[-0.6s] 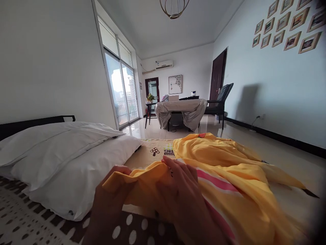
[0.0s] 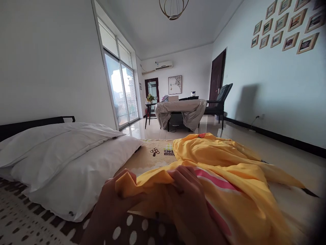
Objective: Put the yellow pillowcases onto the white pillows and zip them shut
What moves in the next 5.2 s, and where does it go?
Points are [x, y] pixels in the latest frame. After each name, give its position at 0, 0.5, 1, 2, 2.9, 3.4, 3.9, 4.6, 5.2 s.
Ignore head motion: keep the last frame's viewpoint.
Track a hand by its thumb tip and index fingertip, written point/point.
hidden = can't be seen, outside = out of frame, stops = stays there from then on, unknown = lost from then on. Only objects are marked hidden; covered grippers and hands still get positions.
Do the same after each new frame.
left hand: [145, 189]/[132, 191] [144, 180]/[140, 181] [145, 190]/[143, 186] [153, 191]/[150, 177] [143, 206]/[133, 214] [142, 206]/[138, 196] [128, 206]/[138, 200] [147, 196]/[147, 206] [144, 198]/[143, 212]
right hand: [171, 179]/[168, 187] [173, 178]/[170, 188] [176, 175]/[173, 184] [179, 166]/[186, 183] [163, 204]/[157, 201] [166, 189]/[163, 196] [162, 193]/[158, 193] [164, 195]/[158, 193] [153, 205]/[154, 219]

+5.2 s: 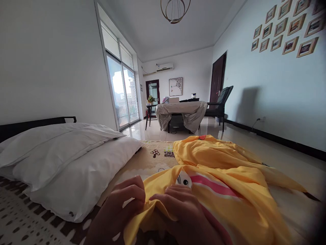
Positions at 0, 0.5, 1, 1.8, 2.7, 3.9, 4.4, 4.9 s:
yellow rabbit-print pillowcase: [216, 197] [217, 198] [218, 199] [217, 198] [220, 197] [184, 194] [182, 198] [169, 199]
left hand: [145, 198]/[144, 212] [142, 211]/[145, 214] [147, 197]/[145, 213] [149, 199]/[149, 197] [146, 204]/[136, 208] [122, 154]/[120, 156] [115, 151]/[115, 153] [113, 159]/[111, 166]
right hand: [153, 206]/[155, 220] [152, 212]/[156, 221] [157, 217]/[168, 225] [159, 197]/[164, 214] [174, 181]/[168, 184] [191, 178]/[195, 184] unknown

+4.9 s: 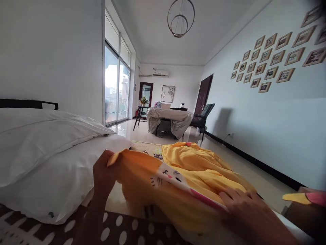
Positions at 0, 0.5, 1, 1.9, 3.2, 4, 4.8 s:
yellow rabbit-print pillowcase: [173, 194] [182, 194] [146, 174] hidden [148, 209] [151, 221] [155, 224]
white pillow with dark stripe: hidden outside outside [222, 203] [220, 203] [227, 205] [227, 205]
left hand: [120, 155]/[116, 162] [115, 148]/[112, 159] [115, 107]/[107, 111] unknown

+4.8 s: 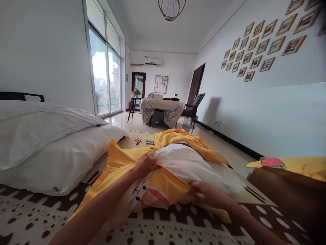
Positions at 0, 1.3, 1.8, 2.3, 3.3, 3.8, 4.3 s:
yellow rabbit-print pillowcase: [145, 187] [142, 201] [140, 210] [145, 198] [127, 189] [135, 193] [130, 182]
white pillow with dark stripe: [199, 169] [199, 169] [199, 169] [194, 179] [198, 176] [206, 184] [207, 187]
left hand: [162, 166]/[154, 166] [98, 206]/[112, 202] outside [137, 230]/[128, 235] [163, 157]/[161, 154] [164, 162]/[165, 159] [182, 199]/[179, 196]
right hand: [190, 191]/[196, 196] [190, 177]/[195, 181] [157, 175]/[167, 177] [159, 158]/[161, 157] [163, 172]/[157, 164] [164, 170]/[160, 168] [157, 155]/[154, 147]

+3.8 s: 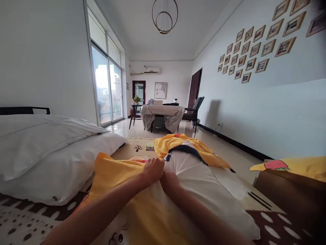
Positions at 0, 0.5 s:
yellow rabbit-print pillowcase: [130, 201] [124, 189]
left hand: [159, 168]/[161, 165] [175, 205]/[172, 203]
right hand: [160, 176]/[157, 174] [152, 162]/[150, 153]

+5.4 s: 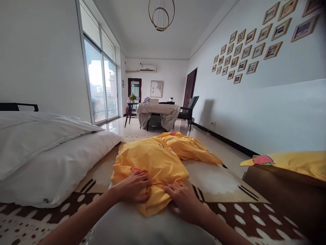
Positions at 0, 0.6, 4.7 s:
yellow rabbit-print pillowcase: [148, 170] [143, 176] [145, 150]
white pillow with dark stripe: [143, 225] [143, 225] [152, 181]
left hand: [149, 196]/[154, 191] [102, 211]/[100, 222] [105, 170]/[108, 167]
right hand: [171, 204]/[163, 190] [189, 201]/[182, 201] [186, 173]/[179, 168]

